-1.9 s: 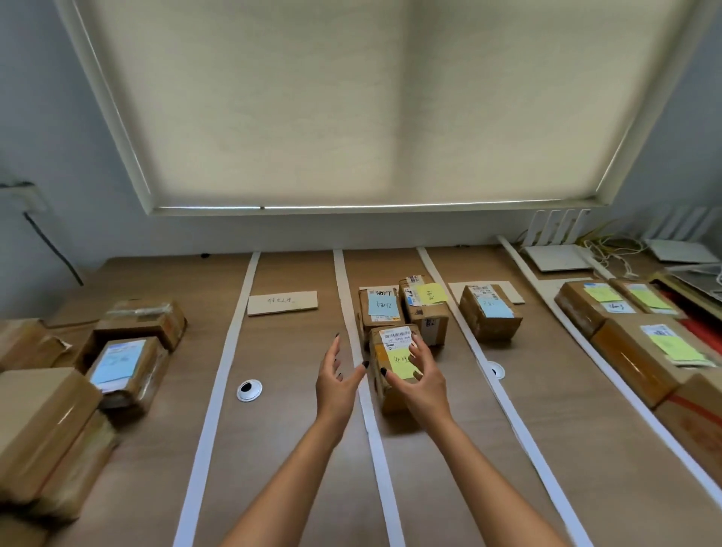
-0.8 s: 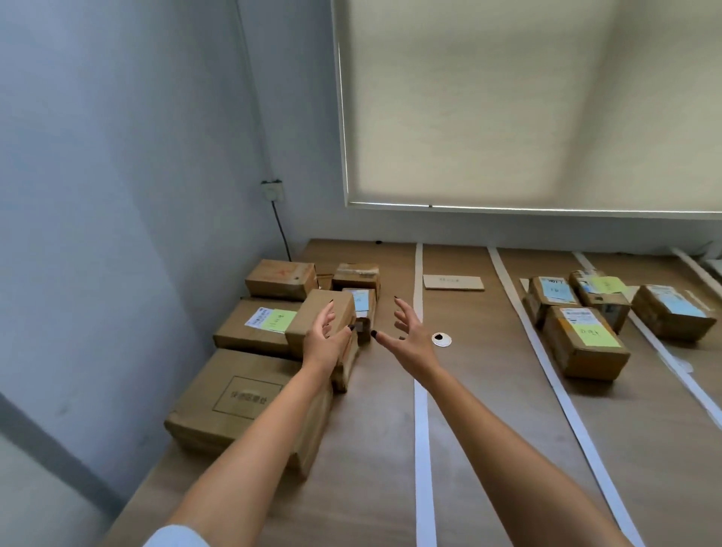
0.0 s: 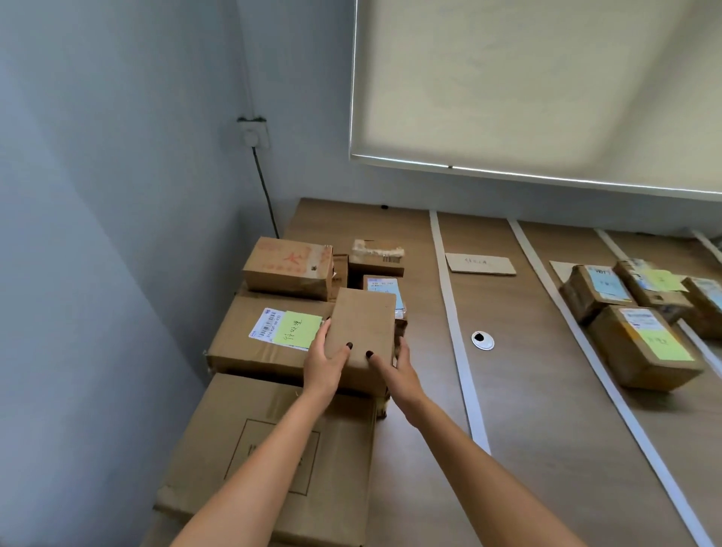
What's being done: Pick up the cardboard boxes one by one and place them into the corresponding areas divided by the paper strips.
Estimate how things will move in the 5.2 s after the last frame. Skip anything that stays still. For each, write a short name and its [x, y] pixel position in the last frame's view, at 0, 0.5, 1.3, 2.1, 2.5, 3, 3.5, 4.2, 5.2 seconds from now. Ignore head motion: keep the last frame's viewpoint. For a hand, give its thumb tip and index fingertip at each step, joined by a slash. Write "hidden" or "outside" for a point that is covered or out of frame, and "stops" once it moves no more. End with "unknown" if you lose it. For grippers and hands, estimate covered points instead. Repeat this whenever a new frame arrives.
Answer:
small box with yellow note and scribbled label: [361, 336] [387, 324] [566, 369] [616, 389] [597, 403] [582, 404] [570, 399] [527, 324] [484, 280]
left hand: [347, 345]/[329, 319] [371, 330]/[355, 304] [599, 394]/[545, 367] [609, 370]/[625, 367] [607, 412]/[574, 370] [575, 408]/[555, 373] [560, 399]/[543, 365] [523, 325]/[502, 302] [479, 279]/[459, 263]
right hand: [368, 351]/[395, 330] [404, 344]/[414, 325] [650, 404]/[638, 370] outside/[682, 364] [660, 416]/[667, 379] [633, 416]/[641, 378] [624, 406]/[626, 373] [558, 326]/[565, 308] [502, 283]/[512, 272]

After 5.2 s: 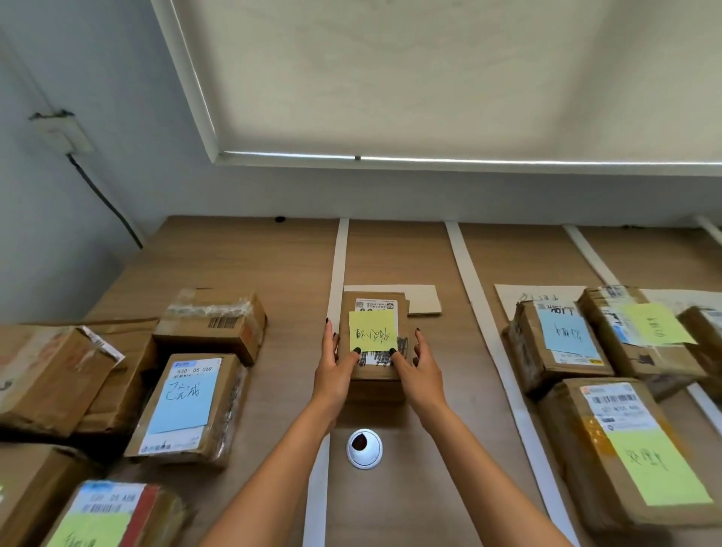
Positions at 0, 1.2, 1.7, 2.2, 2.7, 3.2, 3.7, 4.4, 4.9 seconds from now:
small box with red edge and yellow note: [113, 519] [113, 519] [113, 519] [127, 538] [130, 537] [216, 525] [447, 508] [495, 392] [457, 348]
left hand: [355, 348]/[329, 319] outside outside outside/[61, 504] outside/[70, 497] outside/[127, 498] outside/[381, 491] [497, 427]/[453, 363] [461, 359]/[430, 324]
right hand: [394, 350]/[417, 325] outside outside outside/[152, 526] outside/[141, 536] outside/[248, 532] outside/[524, 505] [513, 423]/[544, 377] [468, 353]/[486, 331]

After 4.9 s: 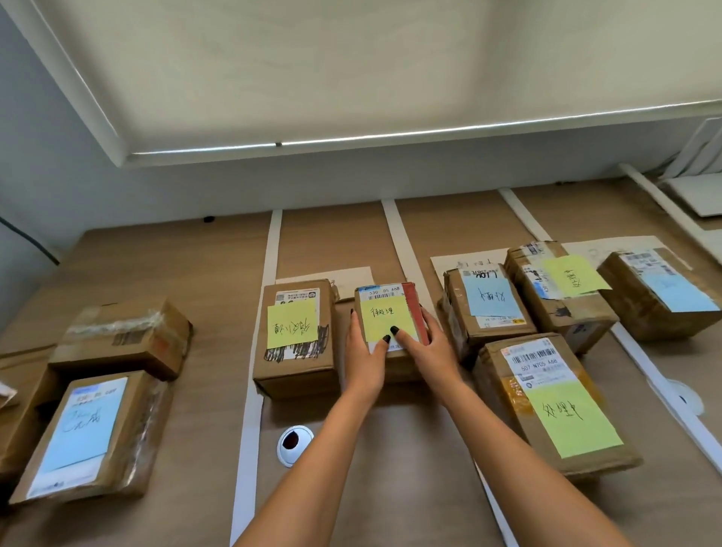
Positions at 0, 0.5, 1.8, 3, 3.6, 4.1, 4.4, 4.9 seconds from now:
left hand: [385, 338]/[354, 307] [380, 334]/[357, 298] outside outside outside outside outside outside
right hand: [393, 331]/[413, 306] [390, 328]/[417, 289] outside/[33, 498] outside outside outside outside outside/[369, 524]

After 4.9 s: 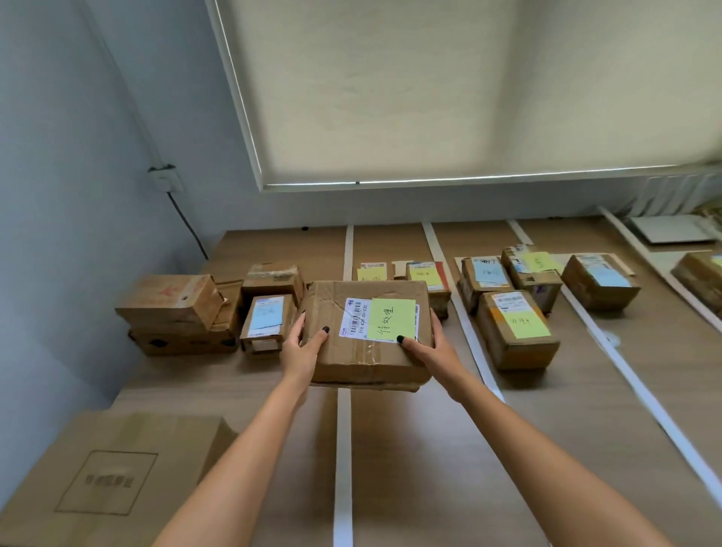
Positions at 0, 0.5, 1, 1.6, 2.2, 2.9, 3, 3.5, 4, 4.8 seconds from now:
medium box with white label and yellow note: [367, 333] [408, 336] [406, 325] stops
large flat printed cardboard box: [113, 479] [113, 479] [113, 479] [113, 479] [113, 479] [113, 479] [113, 479] [137, 475] [144, 477] [211, 407]
left hand: [324, 331]/[304, 314] [370, 340]/[351, 325] [372, 330]/[357, 313] [369, 323]/[350, 307] [362, 327]/[346, 301] [163, 400]/[159, 368] [120, 425]/[118, 392] [51, 498]/[30, 467] [60, 500]/[44, 475] [71, 402]/[110, 394]
right hand: [398, 337]/[424, 306] [439, 340]/[456, 321] [436, 331]/[448, 323] [438, 325]/[466, 309] [410, 334]/[436, 295] [224, 413]/[264, 365] [196, 439]/[240, 391] [159, 498]/[208, 443] [167, 501]/[213, 451] [300, 410]/[279, 410]

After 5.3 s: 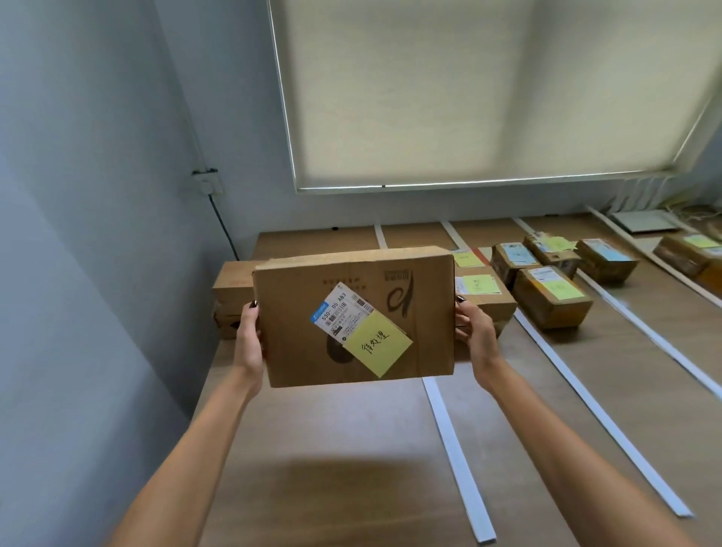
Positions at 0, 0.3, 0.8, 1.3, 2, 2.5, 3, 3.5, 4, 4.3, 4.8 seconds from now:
large flat printed cardboard box: [355, 318] [370, 319] [391, 357] [473, 366] [503, 361] [497, 364] [499, 359] stops
left hand: [255, 303]/[281, 302] [280, 311]/[287, 303] [315, 354]/[330, 354] [408, 358]/[415, 353] [462, 347]/[440, 332] [453, 350]/[434, 329] [461, 342]/[437, 325] [461, 307]/[437, 296] [385, 292]/[363, 280] [345, 300]/[324, 284] [334, 301]/[319, 287]
right hand: [455, 300]/[434, 294] [452, 307]/[458, 294] [465, 340]/[456, 324] [551, 350]/[538, 342] [554, 340]/[565, 315] [541, 340]/[551, 316] [542, 337]/[553, 314] [535, 310]/[539, 284] [429, 294]/[433, 268] [367, 303]/[375, 278] [343, 297]/[356, 282]

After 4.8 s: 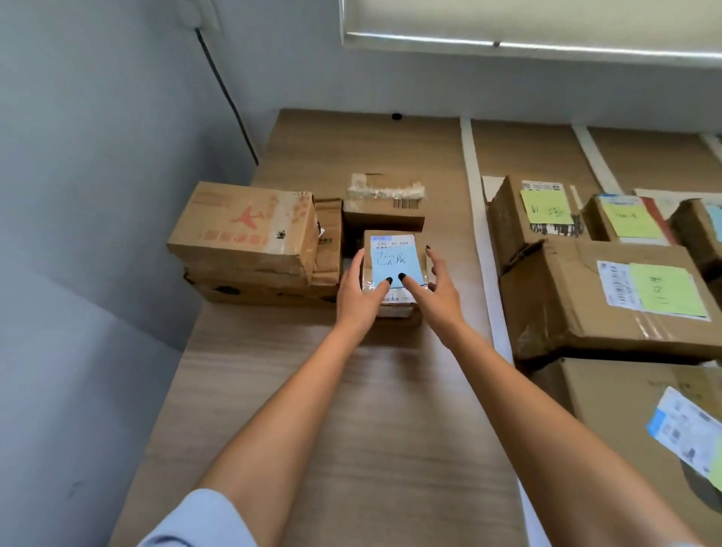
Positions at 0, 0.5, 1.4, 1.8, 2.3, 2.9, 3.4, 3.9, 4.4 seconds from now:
small taped box with blue note: [394, 272] [398, 271] outside outside outside outside outside outside outside
left hand: [385, 282]/[361, 249] [390, 281]/[366, 250] outside outside outside outside outside outside outside
right hand: [402, 277]/[427, 248] [402, 280]/[428, 244] outside outside outside outside outside outside outside

